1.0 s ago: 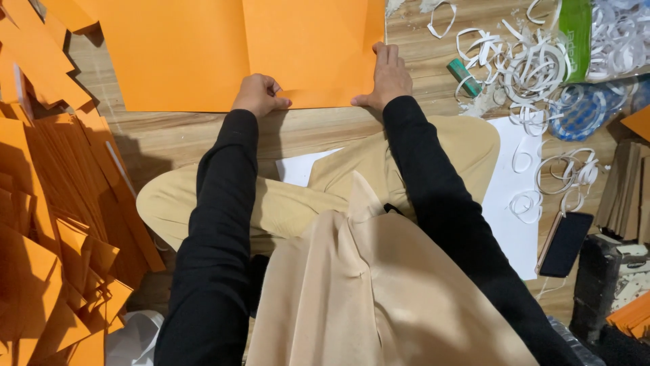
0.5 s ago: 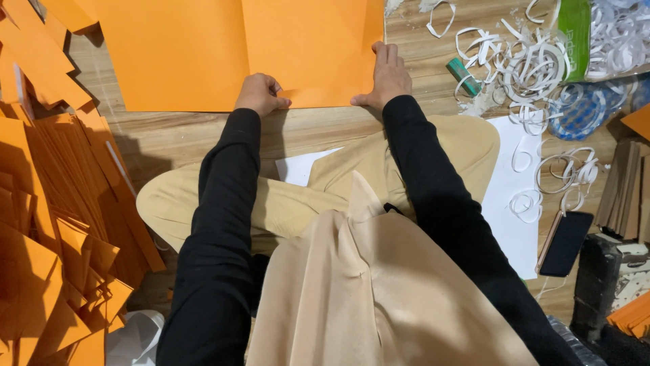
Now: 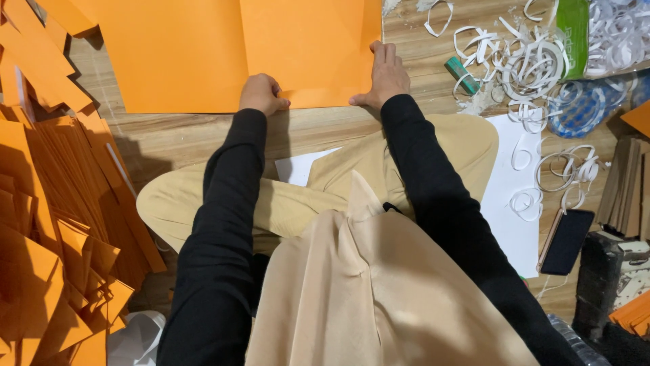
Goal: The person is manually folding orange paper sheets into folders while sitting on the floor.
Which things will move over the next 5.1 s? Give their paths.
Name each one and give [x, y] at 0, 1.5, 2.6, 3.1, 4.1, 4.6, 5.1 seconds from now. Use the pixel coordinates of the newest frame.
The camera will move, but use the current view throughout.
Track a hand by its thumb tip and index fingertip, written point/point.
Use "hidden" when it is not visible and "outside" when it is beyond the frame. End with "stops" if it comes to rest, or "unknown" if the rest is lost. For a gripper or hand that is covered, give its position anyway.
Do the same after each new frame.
orange printed paper folder: [244, 54] [247, 43] [304, 28] [300, 12] [238, 37] hidden hidden
orange printed paper folder: [73, 14] [73, 14] [73, 14] [73, 14] [73, 14] [73, 14] outside
left hand: [288, 105]/[277, 100] [220, 120]/[203, 137] [353, 66]/[366, 30] outside [175, 60]/[151, 44] unknown
right hand: [349, 101]/[372, 49] [403, 95]/[396, 76] [373, 45]/[373, 65] [359, 73]/[379, 56] [357, 76]/[372, 71] [352, 61]/[360, 57] [327, 48]/[332, 44]

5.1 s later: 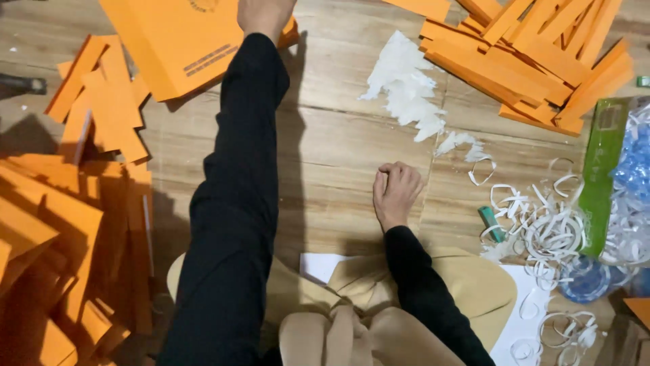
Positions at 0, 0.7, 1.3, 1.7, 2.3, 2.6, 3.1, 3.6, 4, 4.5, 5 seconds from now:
orange printed paper folder: [188, 36] [197, 53] [362, 148] [354, 162] [400, 113] [396, 95] [408, 130] stops
orange paper strip with white tape: [77, 132] [77, 132] hidden hidden hidden hidden [134, 137] [209, 209] [214, 189] [345, 232] [330, 237]
bunch of orange paper strips: [115, 104] [115, 104] [115, 104] [115, 104] [101, 92] [91, 87] [158, 148] [163, 198] [166, 174] [181, 190] [181, 190]
left hand: outside [274, 17]/[267, 24] [317, 181]/[305, 174] [298, 177]/[303, 169] [133, 87]/[69, 79] [106, 57]/[48, 52] [199, 151]/[180, 131] [170, 193]/[167, 171] [204, 175]/[208, 169] [341, 232]/[339, 223] [333, 203]/[334, 196]
right hand: [379, 173]/[384, 171] [382, 175]/[384, 175] [408, 181]/[439, 161] [371, 201]/[372, 193] [385, 190]/[408, 164] [351, 185]/[369, 156] [351, 187]/[369, 159] [369, 199]/[379, 179] [368, 204]/[377, 183] [357, 216]/[359, 211] [346, 226]/[341, 229]

